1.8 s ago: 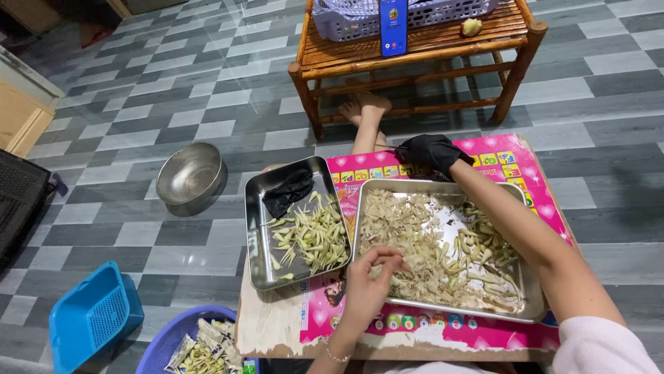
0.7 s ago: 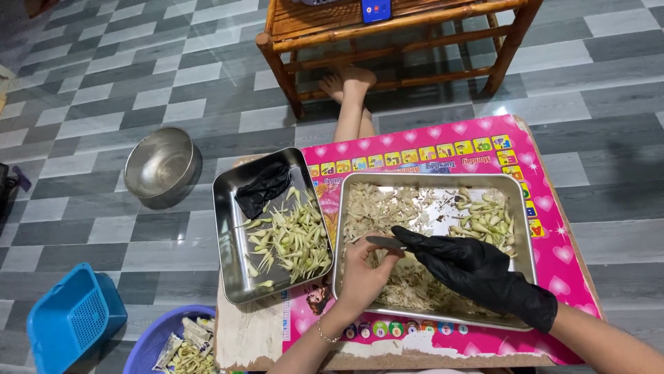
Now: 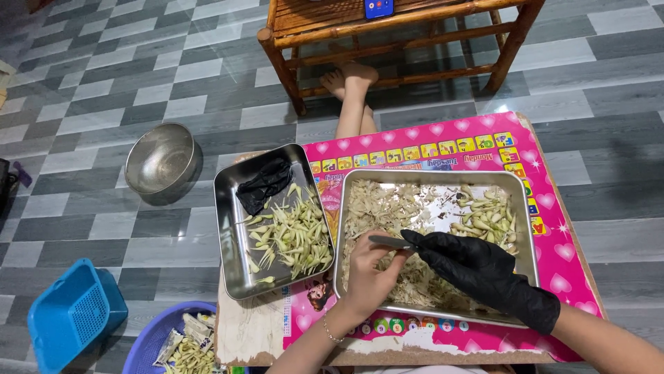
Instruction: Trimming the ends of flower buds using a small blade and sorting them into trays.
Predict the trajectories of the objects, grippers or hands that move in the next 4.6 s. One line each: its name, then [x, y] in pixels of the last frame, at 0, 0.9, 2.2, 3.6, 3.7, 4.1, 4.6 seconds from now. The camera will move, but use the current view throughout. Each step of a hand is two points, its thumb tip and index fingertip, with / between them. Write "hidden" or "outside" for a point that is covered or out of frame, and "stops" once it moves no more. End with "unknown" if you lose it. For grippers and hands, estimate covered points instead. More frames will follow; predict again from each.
small knife with yellow handle: [415, 247] [415, 250] [419, 250] [418, 254] [418, 254] [417, 258] [415, 262]
left hand: [407, 254]/[411, 246] [401, 252]/[406, 247] [402, 255]/[409, 246] [403, 258]/[410, 253] [401, 262]/[409, 253] [409, 267]/[412, 265] [401, 267]/[410, 260]
right hand: [434, 262]/[421, 244] [451, 249]/[424, 239] [432, 267]/[415, 243] [434, 272]/[418, 252] stops

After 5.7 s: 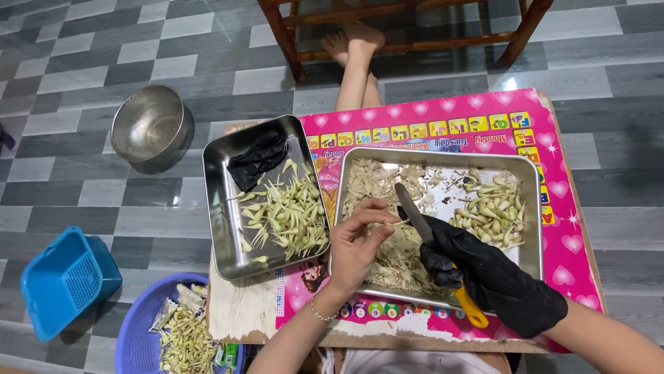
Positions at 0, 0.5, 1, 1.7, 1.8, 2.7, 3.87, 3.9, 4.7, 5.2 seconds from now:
small knife with yellow handle: [438, 252] [438, 254] [439, 249] [441, 251] [441, 251] [435, 255] [437, 261] [437, 262] [457, 254] [463, 253]
pale green flower bud: [397, 222] [402, 228] [427, 255] [394, 215] [394, 215] [400, 224] [434, 258] [431, 255] hidden hidden
left hand: [394, 230]/[394, 224] [402, 239]/[399, 230] [419, 260]/[428, 262] [393, 228]/[388, 217] [393, 228]/[388, 217] [404, 236]/[396, 229] [419, 265]/[429, 272] [417, 261]/[425, 267] [298, 196]/[287, 175] [408, 213]/[423, 203]
right hand: [442, 238]/[416, 231] [443, 239]/[412, 229] [452, 247]/[432, 234] [442, 235]/[411, 220] [443, 236]/[414, 223] [442, 242]/[415, 228] [450, 250]/[432, 242] [449, 248]/[433, 244] [463, 229]/[454, 227] [476, 222]/[463, 236]

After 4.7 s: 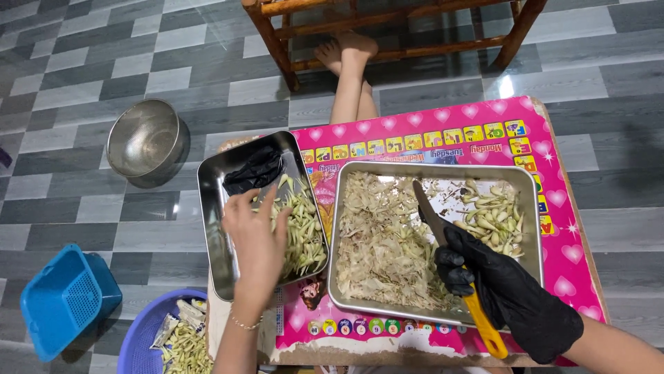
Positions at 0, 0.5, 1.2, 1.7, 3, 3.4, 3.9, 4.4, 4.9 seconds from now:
small knife with yellow handle: [453, 264] [459, 262] [486, 240] [491, 236] [456, 246] [454, 247] [452, 240] [451, 256] [454, 257]
pale green flower bud: hidden hidden hidden hidden [409, 213] [421, 224] [438, 245] [411, 223] [410, 220]
left hand: [291, 209]/[279, 189] [403, 222]/[418, 211] [394, 184]/[396, 188] [395, 187]/[393, 190] [414, 221]/[414, 213] [418, 229]/[419, 225] [435, 253]/[436, 249] [410, 230]/[412, 222] [408, 230]/[408, 210]
right hand: [458, 238]/[449, 236] [471, 230]/[459, 245] [492, 214]/[475, 218] [488, 211]/[473, 214] [460, 234]/[430, 213] [460, 241]/[432, 217] [458, 240]/[440, 223] [450, 255]/[421, 228] [456, 250]/[421, 231]

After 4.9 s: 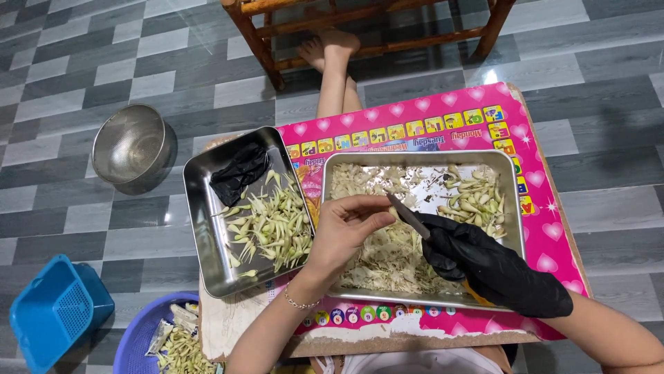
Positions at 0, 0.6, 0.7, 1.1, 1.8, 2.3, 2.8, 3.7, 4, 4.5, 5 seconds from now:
small knife with yellow handle: [437, 244] [436, 245] [435, 245] [432, 236] [434, 239] [430, 240] [433, 235] [439, 236] [447, 229] [439, 240] [442, 233]
pale green flower bud: [392, 211] [394, 212] [393, 212] [395, 211] [397, 220] [399, 226] [410, 229] [417, 224] [411, 226] [404, 221] [411, 224]
left hand: [390, 221]/[390, 202] [398, 220]/[396, 206] [398, 219]/[398, 205] [399, 219]/[402, 201] [393, 229]/[391, 184] [404, 238]/[390, 186] [407, 236]/[386, 193] [411, 229]/[402, 212] [402, 231]/[396, 213] [408, 224]/[384, 185] [409, 228]/[389, 183]
right hand: [437, 238]/[405, 221] [440, 233]/[414, 221] [439, 233]/[413, 221] [435, 246]/[419, 211] [434, 253]/[411, 218] [437, 255]/[420, 230] [440, 250]/[428, 230] [447, 232]/[439, 229] [453, 217]/[426, 216] [438, 241]/[422, 213] [447, 237]/[425, 213]

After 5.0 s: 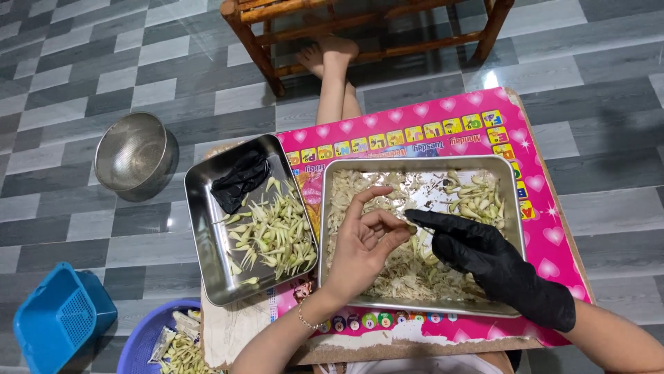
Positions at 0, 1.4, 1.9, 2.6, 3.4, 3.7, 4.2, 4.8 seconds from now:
left hand: [408, 232]/[387, 188] [404, 231]/[378, 178] [408, 231]/[381, 179] [410, 235]/[408, 218] stops
right hand: [446, 240]/[425, 216] [430, 244]/[419, 219] [444, 232]/[432, 207] [440, 253]/[420, 222] [445, 248]/[423, 223] [444, 245]/[419, 218] [439, 247]/[425, 228] [437, 246]/[426, 213]

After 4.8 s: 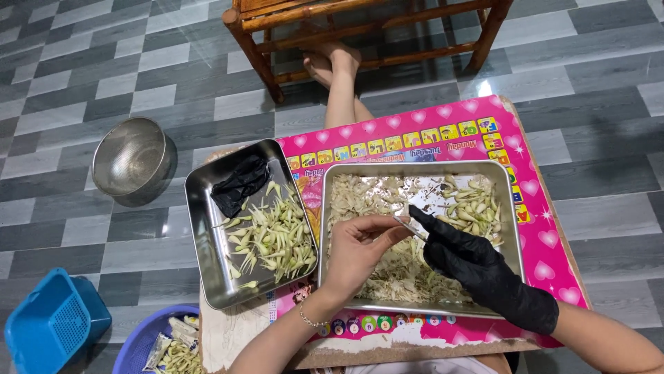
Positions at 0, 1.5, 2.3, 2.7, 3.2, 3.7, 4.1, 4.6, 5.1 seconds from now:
small knife with yellow handle: [432, 244] [502, 216] [511, 215] [510, 214] [446, 243] [433, 280] [414, 270] [433, 255] [413, 269]
pale green flower bud: hidden hidden hidden [441, 199] [403, 231] [400, 263] [398, 277] [395, 263] [391, 251]
left hand: [409, 234]/[407, 222] [364, 219]/[363, 210] [441, 197]/[438, 197] [437, 204]/[438, 198] [401, 237]/[407, 226] [395, 266]/[402, 260] [405, 289]/[407, 278] [392, 269]/[392, 260] [400, 254]/[397, 249]
right hand: [434, 250]/[424, 218] [510, 212]/[493, 185] [520, 210]/[502, 189] [519, 211]/[502, 185] [452, 251]/[432, 221] [428, 277]/[408, 249] [428, 292]/[416, 265] [448, 263]/[429, 237] [419, 286]/[411, 250]

